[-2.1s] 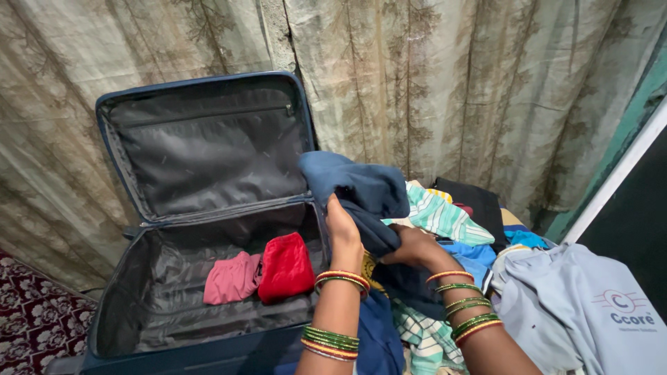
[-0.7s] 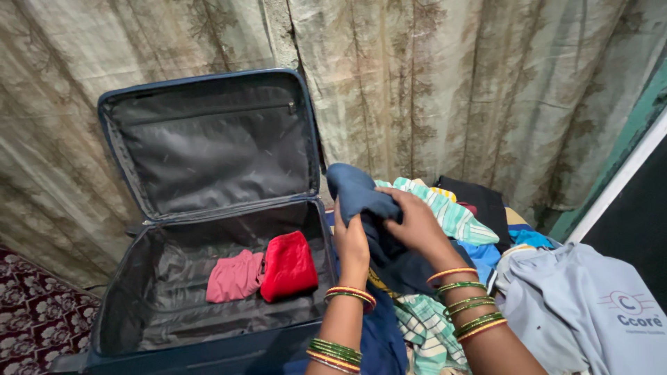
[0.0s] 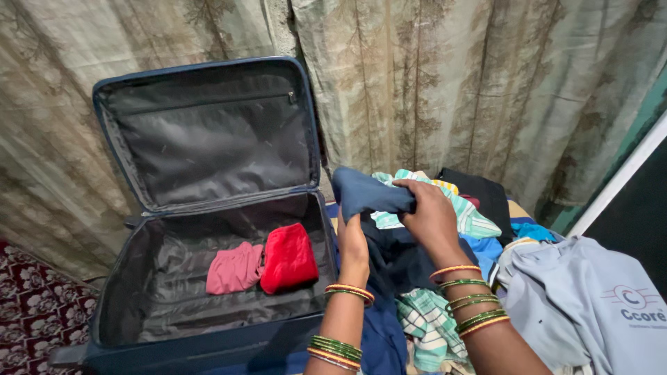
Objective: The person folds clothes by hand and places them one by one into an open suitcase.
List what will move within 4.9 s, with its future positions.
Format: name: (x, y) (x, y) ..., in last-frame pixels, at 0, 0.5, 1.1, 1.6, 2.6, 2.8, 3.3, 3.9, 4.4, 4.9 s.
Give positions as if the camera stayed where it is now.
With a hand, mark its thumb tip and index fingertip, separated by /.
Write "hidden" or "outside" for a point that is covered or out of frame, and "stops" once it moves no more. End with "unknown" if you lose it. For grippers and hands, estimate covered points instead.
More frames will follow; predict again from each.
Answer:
navy blue garment: (375, 206) (377, 213) (382, 226) (383, 219) (428, 187) (430, 184) (429, 174) (414, 181) (397, 201) (408, 209)
left hand: (355, 205)/(356, 194) (346, 202)/(358, 193) (340, 201)/(351, 193) (351, 197)/(365, 190) (430, 217)/(395, 170) (426, 217)/(391, 182) (423, 222)/(395, 202) (370, 205)/(364, 195) (379, 199)/(363, 178) (424, 232)/(430, 195)
right hand: (401, 214)/(397, 182) (398, 225)/(397, 190) (414, 229)/(405, 184) (398, 203)/(394, 199) (453, 172)/(437, 173) (455, 166)/(434, 171) (456, 160)/(429, 160) (465, 180)/(451, 178) (429, 210)/(442, 190) (429, 185)/(416, 191)

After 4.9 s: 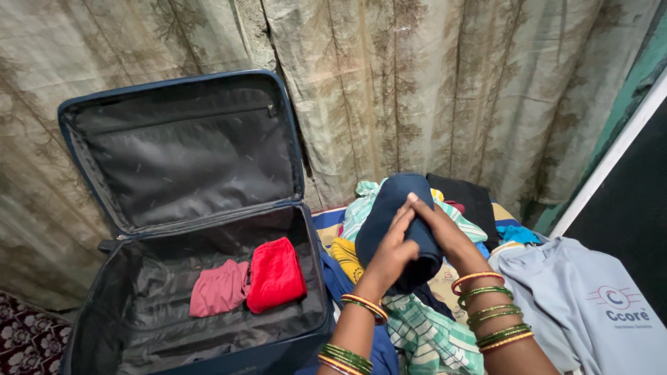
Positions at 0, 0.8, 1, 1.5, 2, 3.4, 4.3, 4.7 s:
navy blue garment: (396, 221) (404, 223) (405, 225) (372, 235) (315, 251) (291, 307) (285, 316) (267, 315)
left hand: (413, 244)/(417, 206) (365, 223)/(380, 218) (358, 226)/(382, 221) (325, 229)/(332, 225) (269, 247)/(275, 241) (262, 310)/(266, 306) (244, 304)/(241, 307) (202, 288)/(213, 277)
right hand: (416, 196)/(403, 201) (413, 215)/(415, 180) (424, 213)/(415, 184) (412, 218)/(402, 204) (357, 235)/(348, 218) (319, 289)/(325, 270) (326, 282)/(337, 273) (308, 261)/(311, 251)

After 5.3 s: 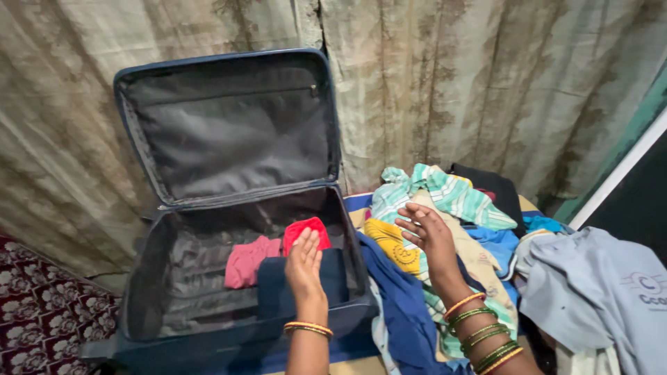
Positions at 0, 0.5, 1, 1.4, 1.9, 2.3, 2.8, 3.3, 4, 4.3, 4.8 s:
green and white striped shirt: (438, 198) (438, 198) (438, 198) (426, 183) (409, 173) (424, 180) (469, 190) (530, 220) (561, 235) (559, 253) (572, 256)
left hand: (295, 242)/(308, 229) (364, 219)/(374, 213) (379, 198)/(386, 197) (380, 196)/(384, 200) (361, 211)/(366, 209) (378, 197)/(377, 192) (407, 193)/(413, 188) (422, 192)/(433, 180) (402, 182)/(394, 161) (402, 201)/(385, 177) (407, 200)/(411, 188)
right hand: (421, 213)/(407, 206) (453, 206)/(439, 202) (422, 194)/(416, 191) (394, 205)/(398, 213) (405, 210)/(402, 214) (428, 217)/(423, 227) (461, 187)/(455, 185) (447, 214)/(432, 211) (449, 228)/(431, 227) (463, 221)/(439, 218) (461, 205)/(440, 205)

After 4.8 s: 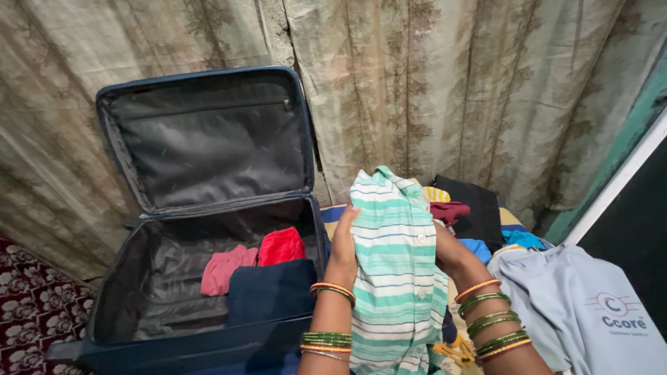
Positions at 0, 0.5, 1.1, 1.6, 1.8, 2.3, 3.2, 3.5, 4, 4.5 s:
green and white striped shirt: (396, 271) (399, 272) (398, 279) (397, 276) (396, 274) (392, 275) (361, 284) (356, 289) (348, 287) (365, 290)
left hand: (356, 211)/(365, 200) (381, 234)/(369, 223) (360, 216)/(359, 213) (346, 211)/(350, 209) (351, 212)/(352, 209) (323, 211)/(323, 208) (266, 211)/(269, 206) (260, 218)/(263, 209) (285, 245)/(280, 217) (317, 288)/(328, 277)
right hand: (409, 218)/(393, 217) (417, 212)/(400, 209) (403, 220)/(396, 213) (404, 228)/(397, 220) (406, 226)/(391, 224) (423, 208)/(405, 205) (392, 242)/(393, 211) (378, 273)/(394, 255) (373, 226)/(359, 217) (412, 224)/(395, 200)

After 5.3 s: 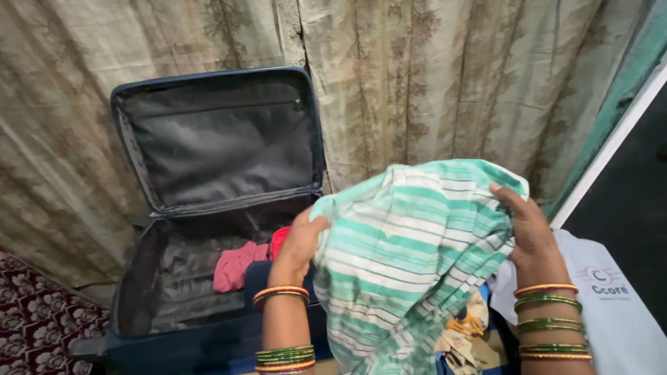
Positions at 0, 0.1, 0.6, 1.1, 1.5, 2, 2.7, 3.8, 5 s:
green and white striped shirt: (409, 250) (412, 252) (415, 240) (410, 247) (412, 250) (410, 255) (397, 263) (404, 256) (407, 254)
left hand: (330, 221)/(343, 205) (343, 229)/(356, 209) (363, 216)/(365, 192) (355, 213)/(349, 196) (367, 216)/(361, 197) (361, 212)/(356, 174) (375, 207)/(378, 204) (365, 192)/(378, 195) (399, 205)/(391, 179)
right hand: (494, 187)/(482, 183) (489, 185)/(479, 178) (496, 167)/(481, 162) (474, 183)/(466, 179) (475, 190)/(463, 160) (465, 190)/(440, 187) (429, 203)/(420, 203) (437, 188)/(423, 193) (437, 182)/(422, 190)

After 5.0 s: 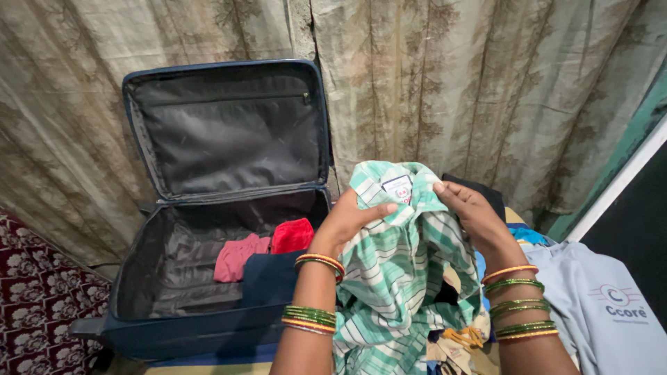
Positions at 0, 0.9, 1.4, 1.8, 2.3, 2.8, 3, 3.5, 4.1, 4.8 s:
green and white striped shirt: (401, 260) (408, 256) (414, 258) (419, 257) (422, 257) (412, 255) (407, 253) (385, 245) (382, 254) (429, 221)
left hand: (394, 208)/(390, 180) (372, 185)/(378, 175) (384, 185)/(390, 177) (399, 218)/(395, 209) (366, 189)/(363, 188) (362, 186)/(359, 184) (375, 229)/(368, 208) (315, 179)/(313, 182) (315, 176)/(320, 179) (353, 200)/(366, 194)
right hand: (439, 186)/(423, 194) (433, 199)/(428, 187) (428, 210)/(416, 200) (449, 191)/(443, 189) (451, 199)/(445, 196) (446, 190)/(439, 200) (456, 179)/(441, 182) (427, 221)/(434, 169) (441, 209)/(436, 215) (530, 144)/(504, 136)

